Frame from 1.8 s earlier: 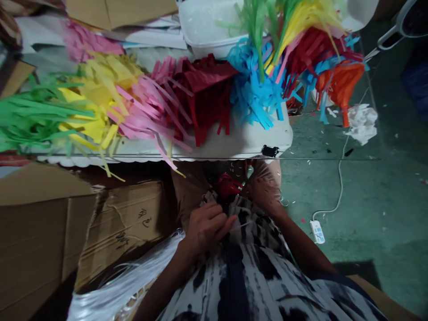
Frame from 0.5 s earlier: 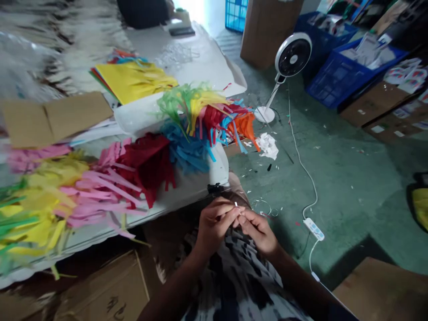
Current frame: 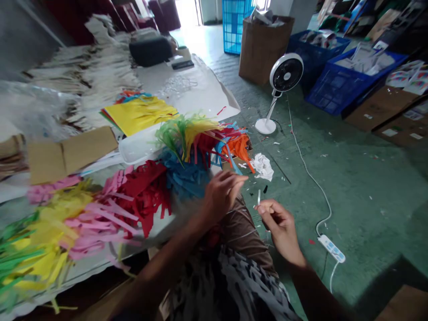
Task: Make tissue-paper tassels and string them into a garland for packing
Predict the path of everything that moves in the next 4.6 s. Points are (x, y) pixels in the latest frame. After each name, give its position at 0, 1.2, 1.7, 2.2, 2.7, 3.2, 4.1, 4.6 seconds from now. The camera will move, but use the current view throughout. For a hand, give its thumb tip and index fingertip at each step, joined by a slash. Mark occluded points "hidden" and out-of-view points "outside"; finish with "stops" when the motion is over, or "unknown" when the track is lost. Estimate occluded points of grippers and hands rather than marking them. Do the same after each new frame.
white string with stiff tip: (259, 200) (305, 181) (283, 192) (267, 194) (259, 195) (262, 197) (254, 199) (247, 192)
orange tissue tassel: (240, 147) (269, 195) (248, 217) (234, 215) (228, 220) (226, 209) (222, 230) (217, 233)
left hand: (242, 182)/(250, 181) (278, 181)/(278, 180) (256, 198)/(257, 194) (238, 198)/(239, 191) (233, 198)/(232, 192) (230, 201)/(231, 201) (230, 213)/(227, 208) (227, 213)/(228, 206)
right hand: (259, 209)/(257, 215) (292, 183)/(286, 174) (257, 193)/(257, 189) (243, 195)/(240, 189) (242, 197)/(237, 194) (240, 199)/(236, 194) (232, 206)/(231, 202) (230, 202)/(232, 201)

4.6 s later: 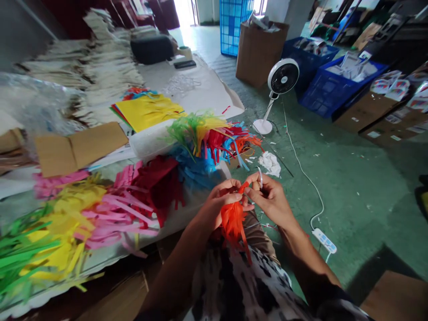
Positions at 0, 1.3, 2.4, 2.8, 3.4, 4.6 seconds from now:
white string with stiff tip: (261, 179) (251, 188) (244, 192) (244, 193) (246, 183) (246, 168)
orange tissue tassel: (233, 217) (231, 213) (231, 213) (233, 214) (229, 214) (217, 191)
blue tissue tassel: (234, 139) (234, 139) (234, 139) (234, 139) (234, 139) (232, 129)
left hand: (245, 197)/(243, 192) (236, 187)/(235, 187) (241, 188)/(239, 185) (245, 193)/(242, 185) (249, 196)/(241, 186) (221, 115)/(221, 116)
right hand: (245, 188)/(246, 188) (243, 195)/(242, 206) (244, 199)/(242, 212) (245, 196)/(247, 211) (248, 187)/(249, 193) (246, 170)/(245, 178)

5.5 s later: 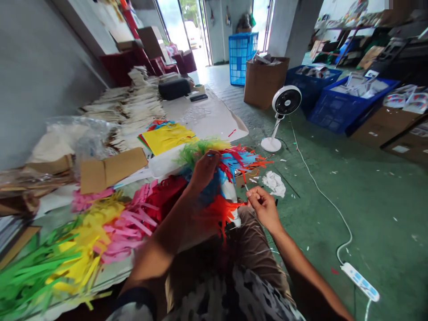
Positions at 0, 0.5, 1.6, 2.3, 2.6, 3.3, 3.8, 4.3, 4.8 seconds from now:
orange tissue tassel: (220, 212) (219, 213) (228, 226) (230, 226) (230, 226) (228, 221) (227, 221) (229, 227) (233, 223)
blue tissue tassel: (227, 163) (215, 177) (213, 191) (213, 193) (214, 193) (212, 198) stops
left hand: (222, 154)/(222, 158) (201, 143)/(207, 141) (242, 189)/(243, 188) (241, 189)/(242, 192) (241, 190)/(242, 191) (238, 186)/(237, 194) (236, 182)/(234, 189) (239, 190)/(240, 192) (243, 197)/(242, 194)
right hand: (247, 192)/(248, 200) (247, 193)/(248, 200) (246, 185)/(247, 188) (246, 188)/(247, 192) (245, 188)/(247, 192) (243, 186)/(244, 189) (242, 191)/(241, 197) (243, 191)/(245, 189) (247, 189)/(247, 192)

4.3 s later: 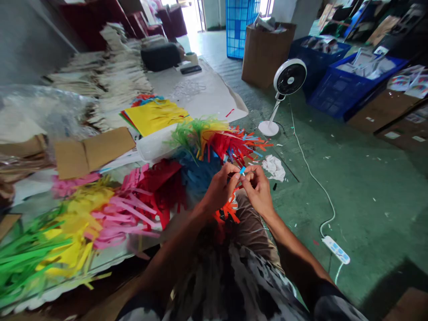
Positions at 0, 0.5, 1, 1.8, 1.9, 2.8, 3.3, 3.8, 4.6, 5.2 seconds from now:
white string with stiff tip: (243, 175) (244, 176) (245, 168) (254, 165) (254, 165) (251, 169) (251, 169) (247, 176) (240, 173) (241, 175)
blue tissue tassel: (209, 183) (208, 184) (216, 187) (221, 191) (223, 191) (230, 195) (233, 193) (235, 193) (222, 199) (221, 200)
dark red tissue tassel: (223, 144) (223, 144) (223, 144) (227, 161) (231, 165) (234, 174) (234, 175) (233, 177) (232, 183) (232, 186)
left hand: (238, 175)/(239, 176) (241, 182)/(241, 178) (222, 160)/(224, 164) (237, 157)/(235, 154) (242, 165)/(238, 162) (246, 176)/(244, 175) (242, 175)/(241, 177) (242, 179)/(241, 180) (237, 170)/(234, 173) (241, 174)/(236, 173)
right hand: (241, 176)/(244, 173) (247, 173)/(246, 177) (245, 170)/(245, 175) (253, 169)/(251, 171) (254, 169)/(252, 171) (248, 172)/(247, 173) (249, 171)/(248, 174) (247, 174)/(245, 177) (242, 175)/(242, 180) (243, 175)/(242, 179)

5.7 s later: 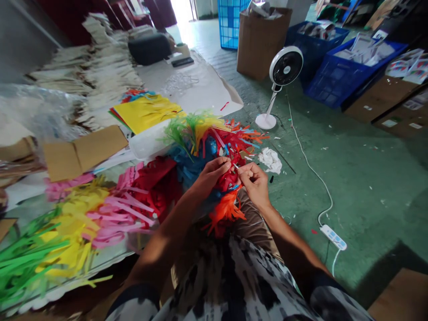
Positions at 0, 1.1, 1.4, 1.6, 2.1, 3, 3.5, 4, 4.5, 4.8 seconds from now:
white string with stiff tip: (237, 168) (234, 170) (235, 172) (235, 171) (232, 166) (234, 153) (235, 157) (236, 159) (236, 159) (239, 157)
orange tissue tassel: (226, 210) (225, 210) (226, 209) (226, 211) (230, 210) (211, 205) (218, 209) (221, 202) stops
blue tissue tassel: (217, 195) (228, 190) (230, 188) (231, 187) (218, 204) (208, 184) (205, 197) (202, 200) (202, 201) (209, 200)
dark red tissue tassel: (227, 179) (227, 179) (227, 180) (228, 181) (223, 183) (202, 184) (197, 184) (196, 184) (196, 184) (212, 184)
pink tissue tassel: (218, 138) (218, 138) (218, 138) (218, 138) (218, 138) (218, 138) (218, 138) (204, 127) (164, 120) (197, 162)
left hand: (234, 164)/(232, 167) (234, 174)/(230, 171) (234, 174)/(232, 174) (235, 176)/(234, 171) (226, 161)/(228, 152) (215, 187)/(212, 187) (202, 152)/(202, 156) (197, 124)/(198, 127) (125, 83)/(137, 88) (221, 156)/(221, 156)
right hand: (239, 169)/(239, 174) (235, 171)/(236, 173) (235, 170)/(236, 175) (236, 169)/(235, 176) (232, 171)/(227, 170) (230, 158)/(226, 161) (233, 163)/(231, 169) (234, 164)/(233, 172) (235, 164)/(231, 169) (237, 162)/(232, 164)

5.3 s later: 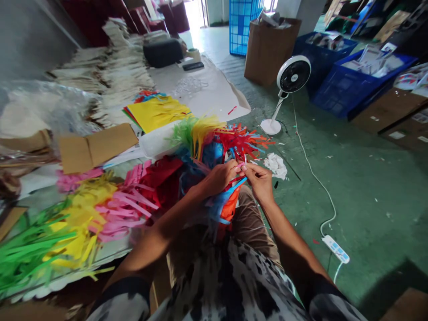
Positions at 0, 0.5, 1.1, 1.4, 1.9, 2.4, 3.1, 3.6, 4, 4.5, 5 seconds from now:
white string with stiff tip: (245, 161) (249, 160) (248, 161) (234, 173) (234, 171) (233, 167) (235, 167) (236, 164) (250, 153) (246, 155) (244, 156)
orange tissue tassel: (229, 207) (230, 207) (230, 209) (228, 214) (228, 213) (230, 212) (231, 210) (237, 206) (243, 204) (239, 205) (239, 206)
blue tissue tassel: (219, 204) (219, 205) (218, 207) (216, 212) (215, 213) (217, 211) (218, 212) (224, 211) (231, 208) stops
dark red tissue tassel: (224, 188) (224, 187) (222, 186) (217, 194) (216, 195) (219, 195) (221, 194) (209, 218) stops
pink tissue tassel: (207, 172) (209, 172) (211, 174) (214, 178) (215, 180) (215, 182) (216, 185) (216, 196) (222, 191) (213, 190) (212, 192)
yellow tissue tassel: (203, 131) (203, 131) (203, 131) (203, 131) (203, 131) (203, 131) (203, 131) (203, 131) (203, 131) (206, 131) (194, 122)
left hand: (237, 169)/(239, 174) (234, 168)/(236, 166) (234, 163)/(230, 169) (232, 156)/(225, 165) (234, 159)/(226, 169) (233, 167)/(231, 167) (231, 170)/(231, 166) (241, 177)/(239, 158) (222, 178)/(208, 190) (200, 148)/(198, 150) (180, 118)/(181, 115)
right hand: (242, 167)/(239, 166) (244, 165)/(241, 167) (244, 165)/(239, 166) (233, 172)/(230, 177) (231, 172)/(230, 178) (234, 169)/(234, 169) (237, 167)/(236, 172) (237, 168)/(238, 171) (248, 160)/(248, 164) (245, 161)/(245, 164) (244, 162)/(245, 165)

